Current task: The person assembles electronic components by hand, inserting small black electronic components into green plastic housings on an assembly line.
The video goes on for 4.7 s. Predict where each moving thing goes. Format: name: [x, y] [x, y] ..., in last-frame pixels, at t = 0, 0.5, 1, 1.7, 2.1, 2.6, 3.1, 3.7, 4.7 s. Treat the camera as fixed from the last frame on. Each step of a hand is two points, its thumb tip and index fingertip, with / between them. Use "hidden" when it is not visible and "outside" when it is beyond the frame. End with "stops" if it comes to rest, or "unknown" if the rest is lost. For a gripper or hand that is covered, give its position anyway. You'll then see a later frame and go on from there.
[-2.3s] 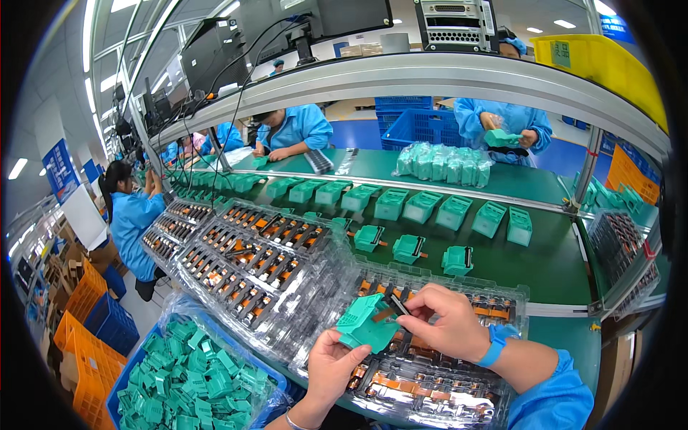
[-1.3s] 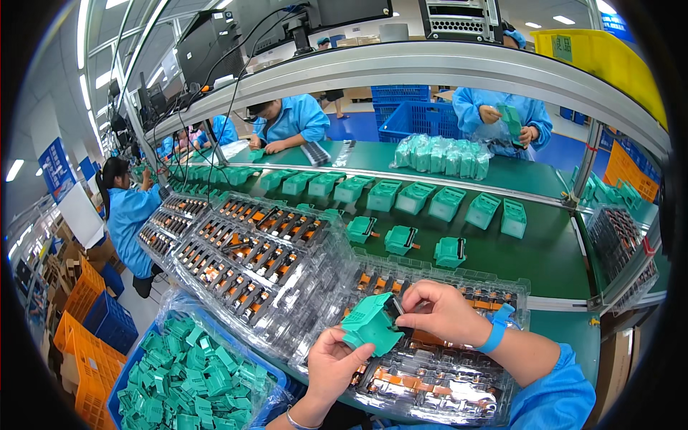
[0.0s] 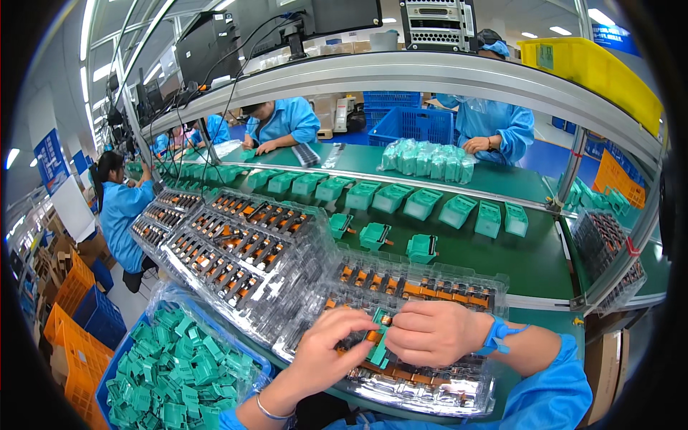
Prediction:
green plastic housing: [376, 340] [471, 238] [464, 252] [428, 249] stops
green plastic housing: hidden hidden hidden hidden hidden [155, 391] [142, 363] [340, 353] [359, 305]
black component with orange ribbon: [383, 320] [488, 229] [474, 248] hidden hidden hidden hidden [443, 242] [443, 242]
black component with orange ribbon: hidden hidden hidden [353, 359] [349, 355] [384, 336] [380, 322] [357, 342] [390, 287]
left hand: [369, 343]/[373, 326] [254, 356]/[234, 338] outside/[159, 422] [172, 418]/[162, 413] [173, 412]/[171, 407] [159, 401]/[155, 398] [134, 364]/[134, 357] [342, 327]/[347, 315] [341, 320]/[339, 312]
right hand: [405, 349]/[398, 341] [484, 239]/[492, 236] [473, 247]/[476, 250] [362, 362]/[349, 350] [350, 362]/[355, 350] [385, 337]/[392, 323] [381, 326]/[384, 308] [357, 347]/[359, 343] [389, 300]/[394, 286]

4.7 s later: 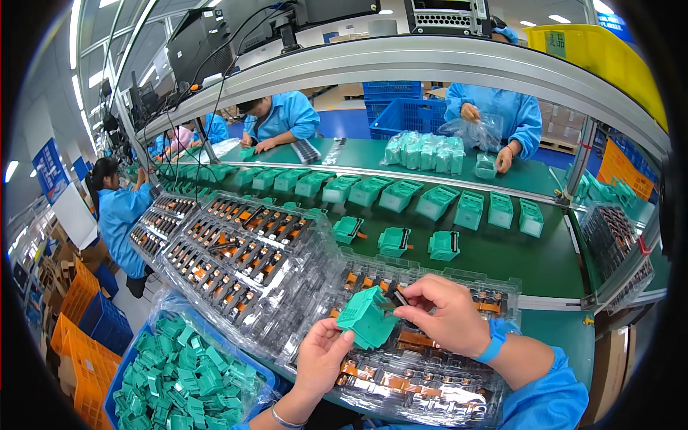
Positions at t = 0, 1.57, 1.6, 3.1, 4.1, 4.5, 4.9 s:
green plastic housing: [367, 317] [436, 273] [442, 261] [447, 249] stops
green plastic housing: hidden hidden hidden hidden [219, 382] [355, 330] [354, 308]
black component with orange ribbon: [400, 300] [453, 257] [456, 248] hidden [458, 243] stops
black component with orange ribbon: hidden hidden hidden [333, 379] [356, 358] [365, 347] [380, 319]
left hand: [348, 333]/[345, 324] [319, 364]/[305, 350] [310, 371]/[295, 360] outside/[184, 421] [202, 394]/[192, 379] [350, 336]/[333, 295] [333, 326]/[333, 316]
right hand: [399, 314]/[405, 298] [462, 281]/[462, 274] [466, 271]/[464, 263] [342, 374]/[343, 358] [377, 354]/[370, 342] [376, 360]/[371, 347] [384, 319]/[384, 312]

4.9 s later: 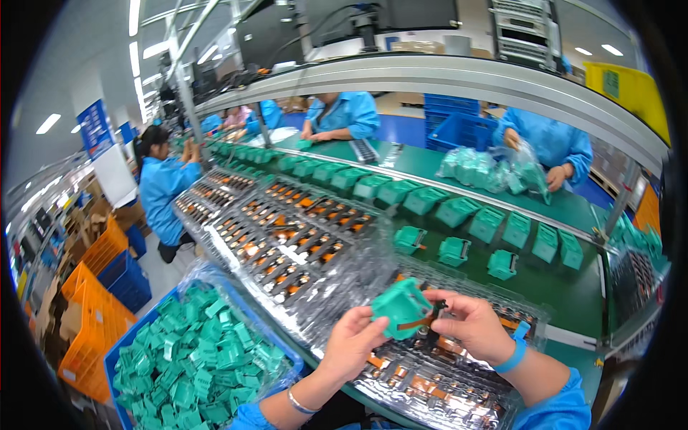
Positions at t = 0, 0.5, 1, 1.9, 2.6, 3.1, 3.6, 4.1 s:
green plastic housing: [401, 307] [404, 318] [406, 328] [456, 312] [517, 274] [498, 269] stops
green plastic housing: hidden hidden hidden hidden hidden hidden [192, 399] [222, 374]
black component with orange ribbon: [435, 317] [445, 308] [429, 317] [479, 300] [530, 273] [522, 271] [510, 267] [510, 267]
left hand: [381, 321]/[382, 311] [393, 333]/[383, 321] [394, 342]/[385, 329] [365, 346]/[352, 324] outside/[193, 414] outside/[187, 419] [184, 400]/[181, 393] [211, 390]/[205, 368]
right hand: [433, 320]/[434, 314] [443, 321]/[450, 307] [432, 325]/[437, 311] [483, 328]/[482, 318] [525, 272]/[531, 274] [512, 263]/[507, 258] [368, 367]/[368, 346] [355, 356]/[369, 349]

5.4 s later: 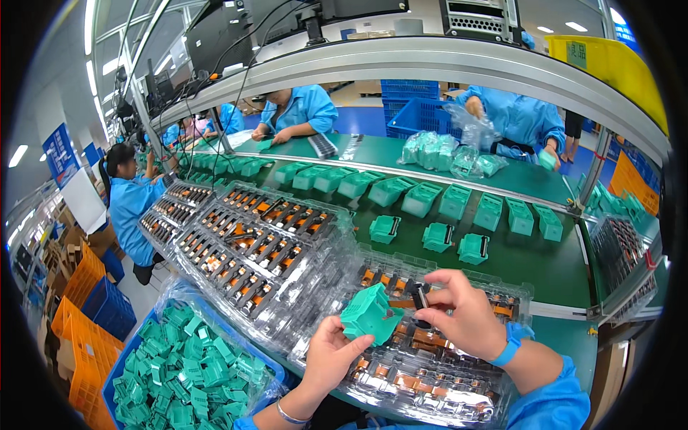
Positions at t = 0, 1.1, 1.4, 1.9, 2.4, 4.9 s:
green plastic housing: [371, 314] [381, 332] [385, 339] [424, 316] [509, 239] [470, 242]
black component with orange ribbon: [418, 300] [404, 320] [406, 327] [444, 302] [522, 235] [482, 242]
left hand: [368, 336]/[355, 323] [379, 357]/[367, 336] [378, 362]/[368, 342] [357, 370]/[336, 341] [202, 387]/[191, 374] [211, 356]/[220, 333]
right hand: [420, 314]/[429, 283] [405, 330]/[408, 315] [404, 341]/[411, 325] [455, 329]/[458, 321] [520, 246]/[528, 237] [271, 351]/[284, 354]

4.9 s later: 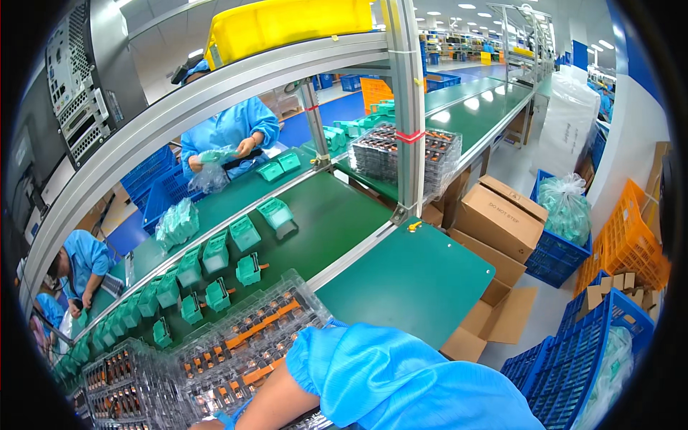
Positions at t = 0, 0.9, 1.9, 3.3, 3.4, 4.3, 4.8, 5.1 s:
green plastic housing: hidden [216, 384] [227, 388] [245, 266] [268, 255] [253, 270] stops
black component with orange ribbon: hidden [210, 346] [221, 368] [244, 251] [273, 243] [261, 263] stops
clear plastic tray: [253, 349] [253, 349] [253, 349] [253, 349] [253, 349] [263, 359] [418, 223] [510, 226]
right hand: outside [214, 357]/[201, 350] [229, 379]/[214, 360] [258, 257]/[255, 250] [275, 249]/[279, 240] [322, 303]/[325, 274] [508, 224]/[512, 200] [565, 261]/[574, 245]

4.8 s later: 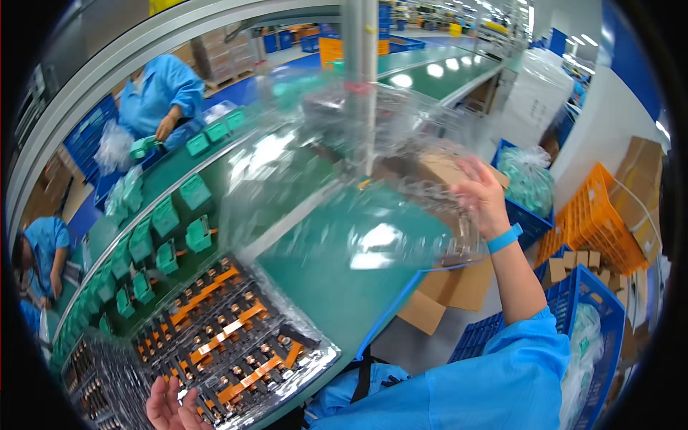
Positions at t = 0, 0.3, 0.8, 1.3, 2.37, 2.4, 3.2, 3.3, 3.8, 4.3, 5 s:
green plastic housing: hidden hidden hidden hidden hidden hidden hidden hidden hidden outside [155, 359]
black component with orange ribbon: [298, 339] [298, 339] [298, 339] [298, 339] [298, 339] [291, 340] [189, 361] [183, 371] [186, 363] [198, 398] [178, 354]
clear plastic tray: [355, 177] [466, 186] [489, 271] [452, 271] hidden hidden hidden hidden hidden hidden hidden
left hand: [179, 407]/[156, 391] [191, 390]/[178, 377] [187, 391]/[180, 383] [181, 405]/[173, 397] unknown
right hand: [464, 183]/[468, 158] [527, 227]/[536, 212] [527, 286]/[542, 269] [462, 263]/[481, 254] [311, 320]/[291, 339] [315, 323]/[296, 345] [178, 366]/[180, 358] [174, 378]/[174, 369] [178, 367]/[176, 358] [196, 405]/[183, 403] [169, 347]/[165, 352]

